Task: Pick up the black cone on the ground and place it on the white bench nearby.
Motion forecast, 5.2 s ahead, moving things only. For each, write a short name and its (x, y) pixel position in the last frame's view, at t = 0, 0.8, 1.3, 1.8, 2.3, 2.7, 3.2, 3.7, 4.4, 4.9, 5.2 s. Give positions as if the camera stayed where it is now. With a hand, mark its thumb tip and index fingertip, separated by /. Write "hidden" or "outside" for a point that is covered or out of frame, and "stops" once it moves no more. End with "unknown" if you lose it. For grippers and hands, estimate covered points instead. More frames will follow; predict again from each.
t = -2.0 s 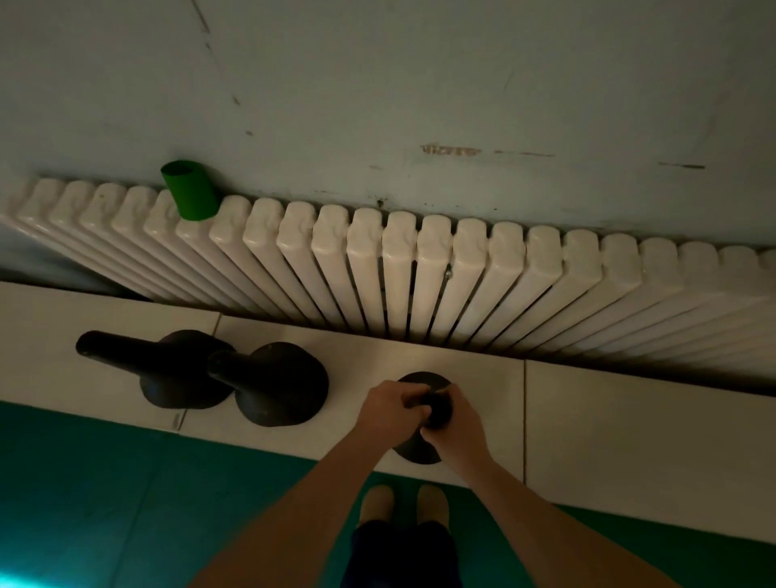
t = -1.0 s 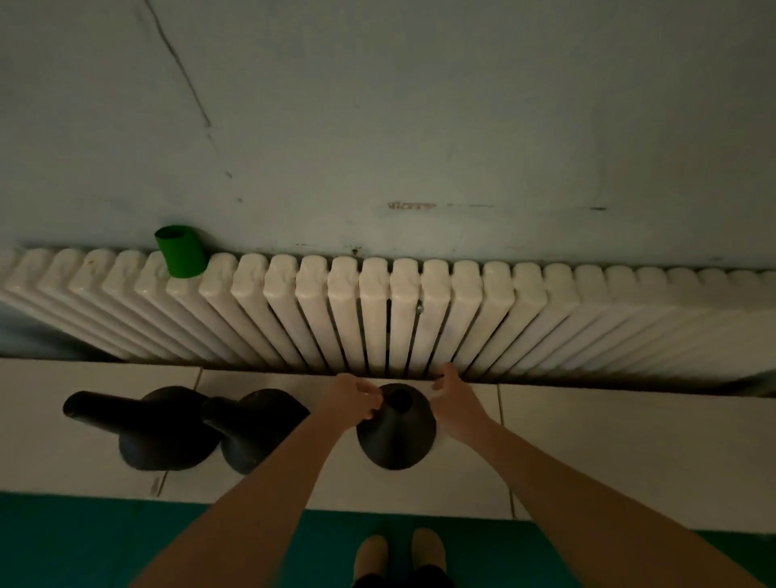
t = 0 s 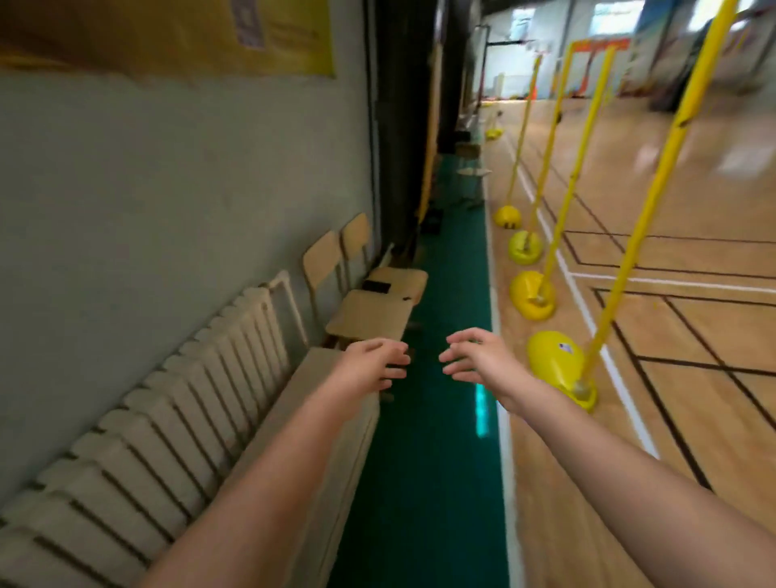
left hand: (400, 346)/(408, 346) outside outside unknown
right hand: (457, 349)/(447, 344) outside outside unknown

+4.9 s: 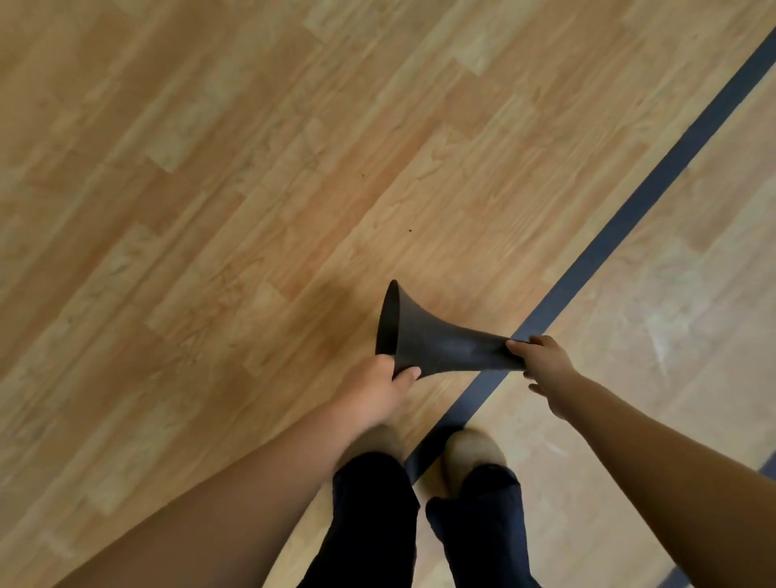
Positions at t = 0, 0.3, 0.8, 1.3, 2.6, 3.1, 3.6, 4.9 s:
black cone: (436, 341) (441, 263) hidden hidden hidden hidden hidden hidden
left hand: (417, 364)/(409, 381) (341, 313)/(334, 367) unknown
right hand: (509, 339)/(524, 339) (666, 288)/(647, 297) unknown

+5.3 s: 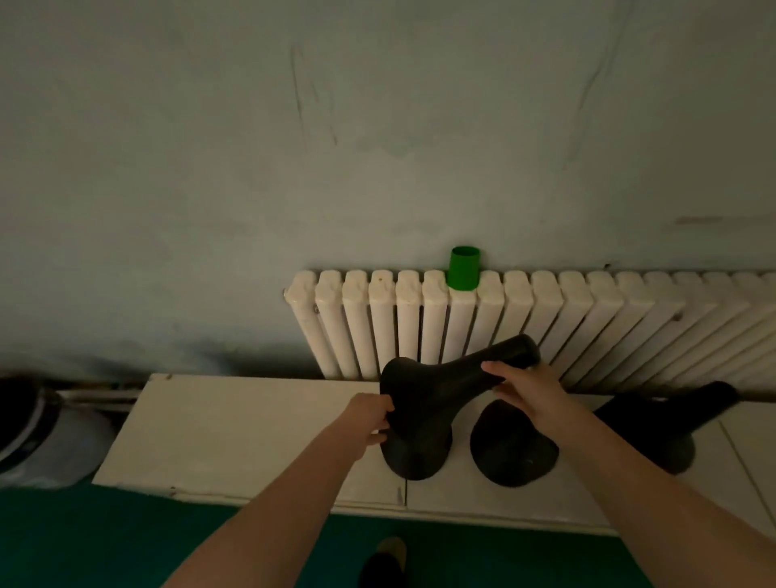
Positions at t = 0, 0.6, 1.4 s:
black cone: (439, 389) (414, 405) (411, 415)
left hand: (394, 407)/(393, 404) (373, 412)/(371, 420) (411, 398)/(418, 385)
right hand: (481, 367)/(504, 353) (423, 381)/(447, 360) (406, 422)/(419, 399)

